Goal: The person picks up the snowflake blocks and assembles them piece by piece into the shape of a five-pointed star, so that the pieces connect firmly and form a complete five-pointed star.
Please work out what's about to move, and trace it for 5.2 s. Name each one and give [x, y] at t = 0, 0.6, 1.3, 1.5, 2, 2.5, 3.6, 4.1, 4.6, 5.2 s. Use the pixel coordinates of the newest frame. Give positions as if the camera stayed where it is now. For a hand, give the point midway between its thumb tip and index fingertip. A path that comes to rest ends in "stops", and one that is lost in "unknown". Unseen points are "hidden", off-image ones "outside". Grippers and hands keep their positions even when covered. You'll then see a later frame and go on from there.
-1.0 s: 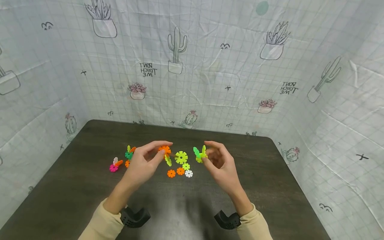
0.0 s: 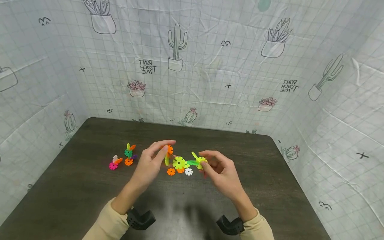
orange and lime snowflake block assembly: [172, 159] [172, 154] [170, 154] [171, 155] [171, 155] [172, 155] [172, 164] [174, 165] [174, 167] [170, 157]
lime and mint snowflake block cluster: [197, 161] [194, 157] [195, 156] [195, 156] [199, 157] [196, 156] [193, 162] [195, 158] [194, 156] [185, 140]
left hand: [180, 146] [183, 150] [182, 150] [183, 149] [183, 150] [183, 151] [188, 161] [191, 164] [188, 166] [179, 155]
right hand: [206, 160] [207, 159] [208, 156] [209, 157] [211, 155] [207, 156] [203, 163] [204, 159] [203, 156] [199, 156]

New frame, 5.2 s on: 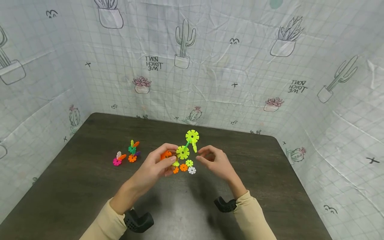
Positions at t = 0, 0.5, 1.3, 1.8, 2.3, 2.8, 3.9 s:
lime and mint snowflake block cluster: [192, 139] [188, 133] [187, 131] [188, 131] [191, 132] [192, 134] [175, 141]
white snowflake block: [192, 170] [192, 170] [193, 158] [194, 159] [191, 160] [189, 161] [185, 161]
right hand: [204, 156] [198, 170] [201, 157] [202, 158] [199, 160] [198, 160] [195, 161]

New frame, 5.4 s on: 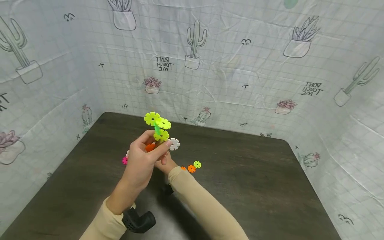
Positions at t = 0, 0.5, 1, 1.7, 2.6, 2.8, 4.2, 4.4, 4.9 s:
orange and lime snowflake block assembly: [157, 141] [155, 140] [158, 141] [173, 143] [181, 148] [181, 149] [183, 153] stops
lime and mint snowflake block cluster: [157, 123] [155, 122] [158, 122] [174, 124] [183, 128] [183, 128] [184, 129] [182, 129] [176, 130]
white snowflake block: [174, 144] [171, 143] [173, 144] [188, 148] [195, 153] [195, 154] [196, 156] [197, 156] [194, 157]
orange, purple and green snowflake block cluster: hidden hidden hidden [206, 155] [209, 160] [210, 161] [209, 164] [211, 164] [208, 163]
left hand: [175, 139] [172, 137] [175, 139] [190, 142] [198, 148] [198, 149] [197, 154] stops

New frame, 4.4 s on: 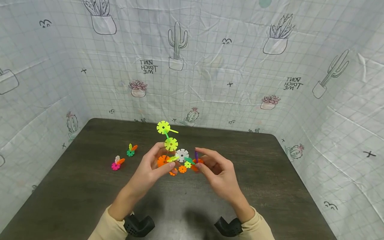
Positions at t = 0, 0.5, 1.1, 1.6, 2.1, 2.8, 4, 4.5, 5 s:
orange and lime snowflake block assembly: [169, 154] [166, 154] [162, 154] [159, 154] [157, 153] [157, 153] [165, 157] stops
lime and mint snowflake block cluster: [166, 129] [159, 130] [158, 128] [156, 128] [154, 128] [154, 128] [165, 132] stops
white snowflake block: [182, 155] [178, 156] [174, 155] [171, 155] [170, 155] [169, 155] [177, 159] stops
orange, purple and green snowflake block cluster: [195, 162] [192, 161] [187, 164] [184, 164] [183, 163] [183, 163] [190, 168] stops
lime snowflake block: [188, 165] [188, 165] hidden hidden hidden hidden [194, 148] [191, 150] [189, 150]
right hand: [202, 158] [201, 161] [200, 162] [199, 146] [194, 160] [200, 165] [204, 145] [199, 147] [192, 154]

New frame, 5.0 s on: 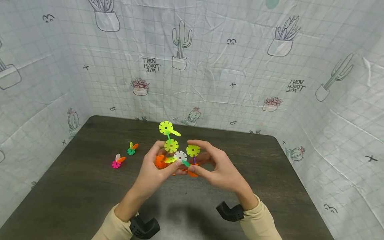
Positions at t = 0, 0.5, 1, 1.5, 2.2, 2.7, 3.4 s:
orange and lime snowflake block assembly: [168, 155] [167, 155] [167, 154] [167, 154] [167, 153] [165, 155] [154, 152]
lime and mint snowflake block cluster: [168, 130] [167, 130] [166, 129] [167, 129] [168, 130] [163, 131] [150, 129]
white snowflake block: [181, 157] [179, 157] [179, 157] [179, 156] [179, 158] [176, 158] [163, 156]
orange, purple and green snowflake block cluster: [192, 167] [191, 167] [191, 166] [190, 166] [191, 167] [188, 166] [176, 163]
lime snowflake block: [193, 151] [193, 150] [194, 149] [193, 150] [192, 151] [189, 150] [177, 148]
left hand: [186, 155] [185, 155] [186, 153] [185, 153] [182, 152] [176, 149] [164, 146]
right hand: [196, 155] [196, 155] [196, 155] [195, 155] [195, 156] [193, 154] [181, 153]

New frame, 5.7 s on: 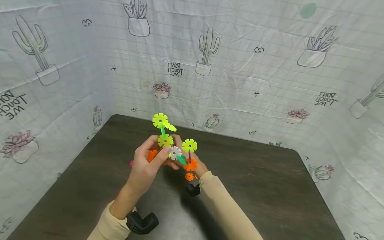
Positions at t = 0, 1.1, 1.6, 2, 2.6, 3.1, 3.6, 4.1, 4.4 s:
orange and lime snowflake block assembly: [161, 149] [182, 159] [185, 163] [183, 166] [179, 167] [178, 167] [179, 166] [182, 168] [182, 168]
lime and mint snowflake block cluster: [163, 123] [186, 133] [188, 140] [186, 145] [182, 147] [181, 146] [183, 146] [186, 149] [186, 149]
white snowflake block: [175, 153] [196, 163] [196, 166] [193, 169] [189, 170] [188, 169] [190, 168] [192, 170] [193, 170]
orange, purple and green snowflake block cluster: [188, 161] [208, 173] [210, 176] [206, 182] [202, 184] [200, 184] [202, 184] stops
lime snowflake block: [190, 146] [210, 157] [209, 162] [206, 168] [203, 171] [201, 170] [202, 169] stops
green, lime and orange snowflake block cluster: hidden [231, 148] [227, 153] [221, 157] [215, 159] stops
left hand: [179, 147] [201, 160] [204, 164] [204, 166] [200, 167] [199, 167] [201, 166] stops

